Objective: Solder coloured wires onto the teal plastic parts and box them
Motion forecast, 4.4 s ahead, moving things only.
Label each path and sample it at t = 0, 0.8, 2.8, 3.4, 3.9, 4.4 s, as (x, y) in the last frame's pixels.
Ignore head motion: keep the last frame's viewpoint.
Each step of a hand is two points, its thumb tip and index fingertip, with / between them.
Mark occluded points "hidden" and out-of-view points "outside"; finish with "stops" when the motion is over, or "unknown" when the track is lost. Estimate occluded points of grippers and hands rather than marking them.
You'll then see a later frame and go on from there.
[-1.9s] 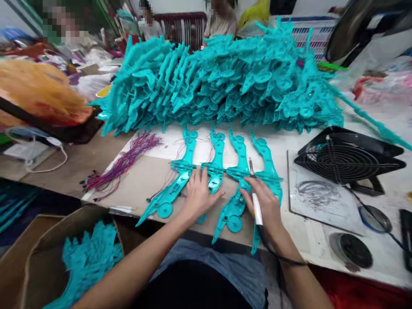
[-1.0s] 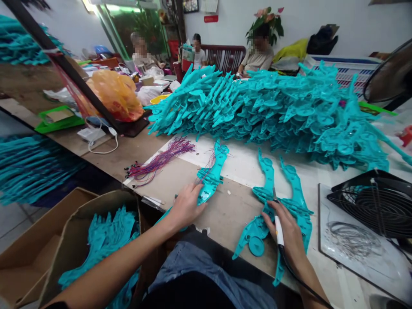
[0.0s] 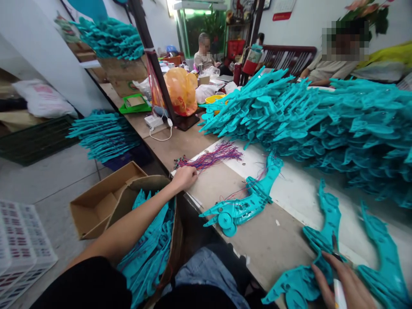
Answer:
white soldering iron: (339, 288) (340, 298) (328, 300) (321, 173) (266, 138) (273, 133)
thin red and blue wire: (200, 167) (219, 121) hidden (258, 85) (253, 95) (243, 140)
left hand: (197, 176)/(196, 177) (221, 112)/(219, 114) unknown
right hand: (315, 276)/(323, 252) (317, 277)/(323, 256) (309, 270)/(314, 255) (283, 155)/(306, 139) (246, 134)/(254, 125) (253, 129)/(263, 121)

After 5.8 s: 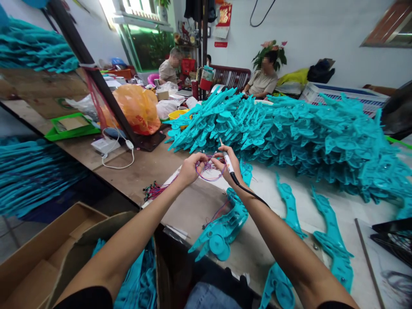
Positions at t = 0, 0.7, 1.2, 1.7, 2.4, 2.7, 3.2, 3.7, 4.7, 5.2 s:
white soldering iron: (229, 163) (223, 163) (241, 153) outside outside (313, 223) outside outside outside outside
thin red and blue wire: (209, 169) (203, 166) (208, 146) (309, 205) (317, 247) (294, 222) (293, 227) (300, 232) (292, 227) (288, 228)
left hand: (204, 163)/(208, 162) (204, 164)/(200, 166) (199, 141)/(197, 143) (278, 201)/(271, 203) (295, 228)/(292, 224) (299, 253)/(290, 257) (293, 255)/(286, 257) (307, 266)/(293, 266) (298, 272)/(294, 273) (295, 270)/(292, 272)
right hand: (213, 160)/(219, 150) (211, 157)/(214, 149) (225, 148)/(229, 140) (379, 227)/(382, 205) (364, 274)/(353, 262) (304, 212)/(296, 209) outside outside outside outside

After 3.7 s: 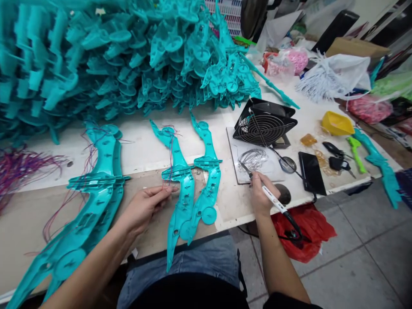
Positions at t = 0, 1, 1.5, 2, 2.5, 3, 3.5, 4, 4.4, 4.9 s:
white soldering iron: (270, 197) (234, 231) (226, 232) (228, 231) (228, 223) (194, 185) (204, 205) (208, 219) (224, 240) (223, 242)
thin red and blue wire: (171, 159) (168, 158) (167, 160) (167, 159) (167, 158) (166, 152) (162, 159) (166, 165) stops
left hand: (177, 187)/(177, 190) (181, 192)/(181, 194) (181, 191)/(182, 194) (182, 192)/(182, 193) (181, 192)/(182, 194) (181, 191)/(183, 191) (176, 201)/(176, 188) (175, 202)/(177, 204) stops
right hand: (257, 174)/(252, 171) (211, 213)/(204, 206) (206, 213)/(198, 207) (208, 213)/(201, 206) (208, 206)/(202, 197) (173, 179)/(168, 160) (183, 193)/(181, 179) (188, 208)/(185, 190) (203, 222)/(194, 221) (201, 225)/(192, 224)

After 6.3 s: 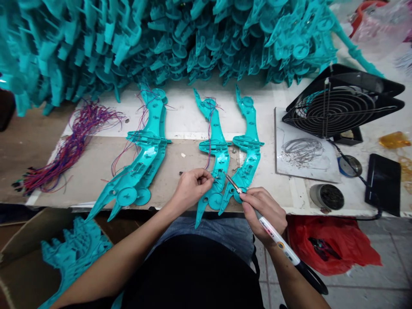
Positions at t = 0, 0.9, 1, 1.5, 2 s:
white soldering iron: (269, 229) (283, 211) (284, 212) (269, 183) (264, 172)
teal plastic bow-shaped part: (218, 149) (218, 149) (218, 149) (219, 149) (202, 147)
thin red and blue wire: (210, 142) (211, 140) (211, 140) (215, 131) (215, 131)
left hand: (213, 180)/(212, 182) (195, 174)/(196, 176) (198, 173)/(198, 176) (217, 169)/(207, 151) (204, 171)/(199, 147)
right hand: (244, 203)/(238, 196) (264, 186)/(258, 178) (264, 185)/(258, 177) (254, 163)/(258, 151) (251, 161)/(258, 144)

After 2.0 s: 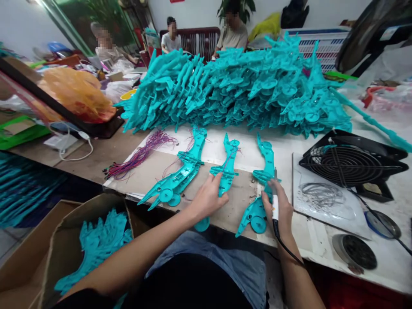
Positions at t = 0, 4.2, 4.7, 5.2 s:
white soldering iron: (276, 204) hidden hidden (248, 188)
teal plastic bow-shaped part: (225, 173) (198, 155) stops
teal plastic bow-shaped part: (267, 178) (245, 176) stops
thin red and blue wire: hidden (114, 144) (116, 139) (115, 112)
left hand: (224, 191)/(223, 172) (109, 140)/(107, 143) (110, 140)/(107, 143) (92, 94)/(91, 96)

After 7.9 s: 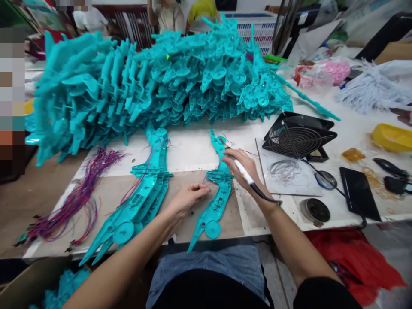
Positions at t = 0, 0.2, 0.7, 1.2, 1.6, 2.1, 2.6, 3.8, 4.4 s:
white soldering iron: (243, 171) (266, 214) (268, 246) (264, 248) (266, 246) (263, 248) (258, 237) (255, 213) (275, 243)
thin red and blue wire: (218, 168) (229, 161) (224, 164) (224, 164) (224, 163) (224, 163) (224, 163) (227, 161) (222, 167)
left hand: (216, 187)/(210, 191) (217, 191)/(213, 192) (218, 197)/(216, 200) (218, 197)/(216, 200) (217, 197)/(216, 200) (217, 197)/(216, 199) (218, 197)/(216, 200) (225, 196)/(223, 188) (223, 203)/(224, 208)
right hand: (224, 158)/(221, 152) (248, 199)/(242, 187) (245, 221)/(241, 215) (242, 223)/(237, 218) (245, 222)/(240, 215) (242, 224)/(236, 216) (242, 216)/(241, 204) (241, 196)/(240, 185) (248, 220)/(245, 208)

